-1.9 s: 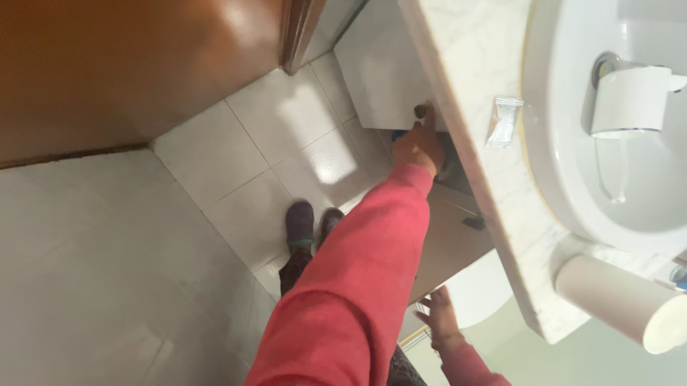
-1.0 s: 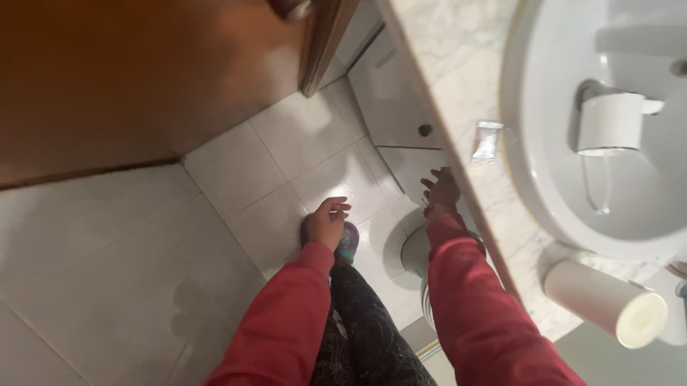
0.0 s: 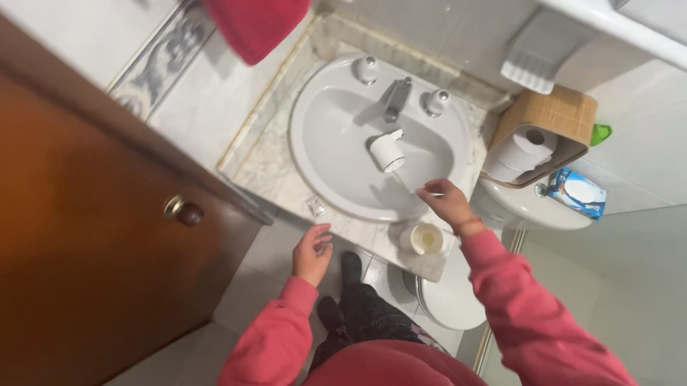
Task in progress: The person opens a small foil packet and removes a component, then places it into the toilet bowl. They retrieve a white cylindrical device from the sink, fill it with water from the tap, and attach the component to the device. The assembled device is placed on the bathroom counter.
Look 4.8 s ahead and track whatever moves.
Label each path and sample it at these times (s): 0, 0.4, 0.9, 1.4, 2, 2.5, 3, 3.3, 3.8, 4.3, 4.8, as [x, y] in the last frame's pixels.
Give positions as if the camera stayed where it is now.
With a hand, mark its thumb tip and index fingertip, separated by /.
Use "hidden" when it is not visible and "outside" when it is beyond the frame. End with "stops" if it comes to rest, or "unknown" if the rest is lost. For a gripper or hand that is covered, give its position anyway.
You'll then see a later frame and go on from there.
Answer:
white soap dispenser pump head with tube: [386, 151] [387, 162] [375, 167] [298, 158] [276, 177] [260, 167] [249, 169] stops
white cylindrical soap reservoir: [422, 238] [422, 238] [422, 238] [422, 238] [422, 238] [422, 238] [405, 248] [403, 220] [370, 156] [348, 161] [370, 145]
left hand: [328, 244]/[326, 224] [363, 197]/[366, 188] [365, 171]/[361, 170] [307, 131]/[302, 135] [281, 149]/[270, 153] [280, 148]/[248, 131] [379, 218]/[397, 201] [399, 217]/[411, 177] [393, 149]/[385, 123] [364, 153]/[355, 131] [383, 134]/[374, 112]
right hand: [419, 191]/[428, 185] [395, 157]/[414, 155] [384, 156]/[393, 161] [310, 147]/[320, 143] [363, 154]/[361, 151] [432, 205]/[439, 185] [401, 228]/[424, 213] [404, 195]/[431, 181] [375, 144]/[404, 118] [421, 112]/[431, 90] [428, 108]/[427, 93]

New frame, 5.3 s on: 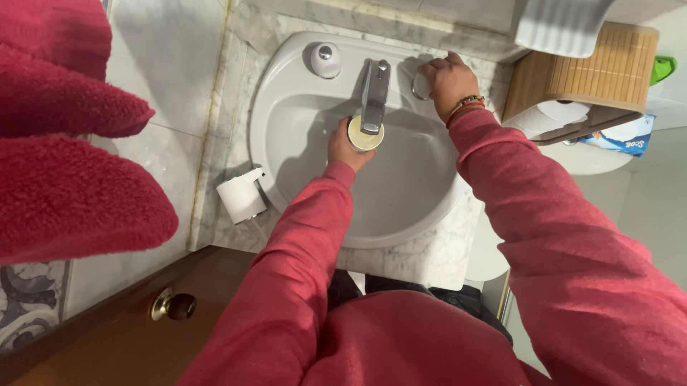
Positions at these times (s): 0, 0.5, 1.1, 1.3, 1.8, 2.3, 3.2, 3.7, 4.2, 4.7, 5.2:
white soap dispenser pump head with tube: [242, 197] [242, 197] [242, 197] [242, 197] [242, 197] [242, 197] [242, 197] [242, 197] [232, 197] [263, 172] [351, 166]
white cylindrical soap reservoir: [365, 134] [364, 136] [364, 134] [364, 134] [364, 134] [363, 135] [356, 239] [351, 290] [351, 300] [363, 297] [370, 297]
white and chrome tap knob: [428, 81] [425, 82] [427, 80] [427, 79] [427, 79] [424, 80] [402, 139] stops
left hand: [374, 149]/[354, 118] [373, 149]/[354, 121] [373, 149]/[353, 121] [373, 147]/[353, 120] [373, 147]/[353, 121] [372, 147]/[351, 122] [372, 251]/[347, 217] [282, 265]/[259, 236] [235, 257]/[214, 262] [267, 320]/[224, 287] [388, 355]/[340, 299]
right hand: [435, 91]/[422, 68] [432, 92]/[419, 70] [434, 92]/[422, 68] [434, 91]/[422, 66] [435, 90]/[422, 66] [424, 95]/[425, 67] [355, 271]/[371, 223] [332, 305]/[359, 262] [333, 314]/[358, 273] [342, 311]/[370, 272] [347, 312]/[378, 270]

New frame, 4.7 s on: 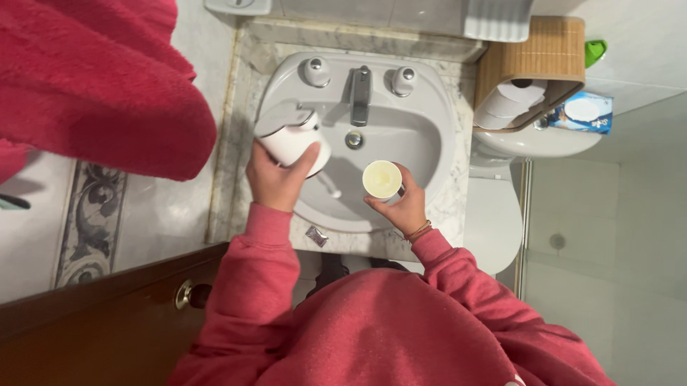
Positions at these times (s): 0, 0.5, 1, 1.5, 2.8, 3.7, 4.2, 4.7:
white soap dispenser pump head with tube: [292, 139] [365, 127] [371, 134] [379, 147] [380, 162] [431, 213] stops
left hand: [316, 147]/[285, 127] [405, 149]/[369, 112] [408, 156]/[377, 120] [410, 171]/[383, 122] [396, 189]/[393, 135] [457, 231]/[474, 190] stops
right hand: [367, 199]/[388, 164] [371, 197]/[394, 161] [371, 194]/[396, 159] [370, 193]/[390, 164] [376, 198]/[391, 167] [434, 225]/[451, 210] [442, 219]/[471, 200] [441, 221]/[461, 202]

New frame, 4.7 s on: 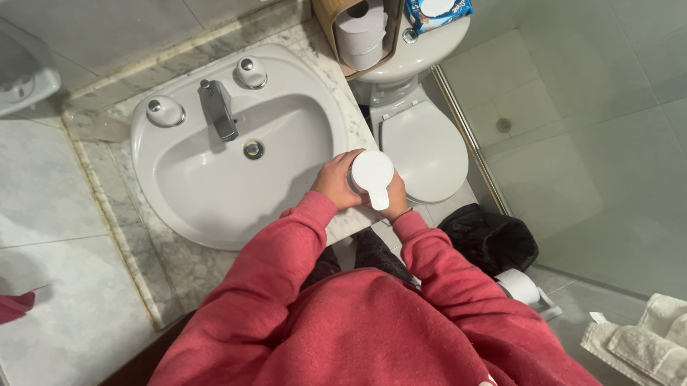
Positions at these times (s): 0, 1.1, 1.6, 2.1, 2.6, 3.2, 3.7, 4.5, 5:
white soap dispenser pump head with tube: [371, 174] [367, 152] [357, 133] [336, 137] [294, 122] [281, 118] [270, 122] [96, 80] outside
white cylindrical soap reservoir: hidden [362, 190] [352, 191] [340, 192] [316, 178] [310, 175] [303, 178] [162, 170] outside
left hand: [371, 197]/[364, 152] [358, 193]/[365, 131] [378, 168]/[356, 131] [351, 184]/[346, 143] [328, 156]/[303, 122] [315, 157]/[291, 123] [310, 157]/[286, 124] [156, 146]/[83, 111] outside
right hand: [359, 191]/[369, 163] [354, 207]/[350, 170] [342, 194]/[340, 159] [333, 208]/[321, 162] [293, 196]/[305, 147] [282, 188]/[296, 139] [279, 191]/[281, 145] [173, 188]/[133, 140] outside

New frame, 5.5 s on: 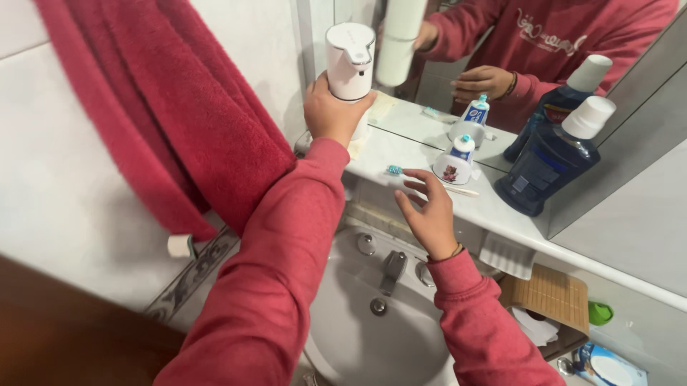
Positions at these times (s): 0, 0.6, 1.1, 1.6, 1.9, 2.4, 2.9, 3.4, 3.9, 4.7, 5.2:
white soap dispenser pump head with tube: [350, 60] [350, 78] [357, 74] [353, 68] [370, 93] [382, 188] [379, 207] [370, 218] [370, 220] [366, 232] [365, 232]
white cylindrical soap reservoir: [351, 115] [350, 117] [354, 114] [351, 107] [365, 142] [369, 243] [365, 254] [368, 268] [366, 269] [366, 280] [364, 284]
left hand: [373, 93]/[338, 74] [369, 105]/[341, 88] [370, 124]/[334, 95] [369, 106]/[346, 95] [384, 144]/[362, 125] [389, 245]/[373, 210] [387, 260]/[370, 231] [377, 276]/[366, 217] [361, 283]/[362, 223] [360, 292]/[373, 242] [362, 297]/[370, 242]
right hand: [398, 194]/[408, 173] [395, 181]/[399, 166] [395, 180]/[400, 165] [394, 180]/[398, 167] [398, 160]/[413, 137] [363, 208]/[372, 170] [357, 223]/[367, 193] [353, 239]/[355, 202] [356, 244]/[353, 200] [367, 256]/[344, 212] [366, 259]/[343, 214]

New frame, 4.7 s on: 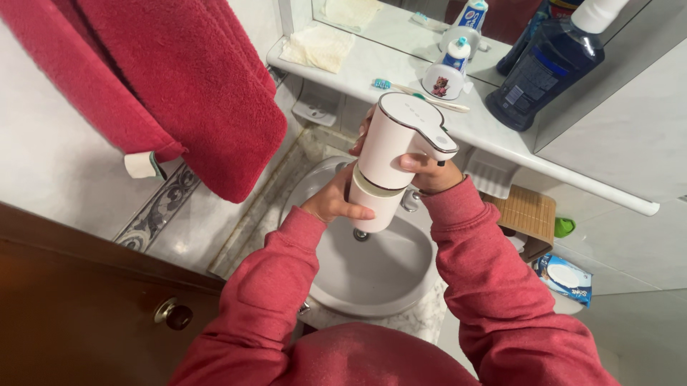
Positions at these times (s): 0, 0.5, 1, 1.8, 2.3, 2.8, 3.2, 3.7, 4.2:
white soap dispenser pump head with tube: [401, 139] [396, 141] [390, 149] [382, 139] [382, 139] [385, 136] [385, 135] [399, 81] outside
white cylindrical soap reservoir: [374, 205] [370, 209] [368, 212] [362, 198] [362, 197] [365, 198] [364, 195] [369, 156] [374, 21]
left hand: [368, 215]/[383, 166] [369, 221]/[380, 167] [356, 209]/[391, 193] [373, 199]/[373, 169] [377, 199]/[374, 166] [375, 199]/[379, 170] [381, 196]/[375, 165] [388, 158]/[380, 116] [397, 20]/outside
right hand: [402, 165]/[374, 115] [400, 168]/[371, 119] [398, 175]/[363, 125] [370, 164]/[360, 122] [366, 162]/[363, 123] [367, 158]/[369, 114] [369, 157]/[365, 121] [384, 104]/[381, 61] outside

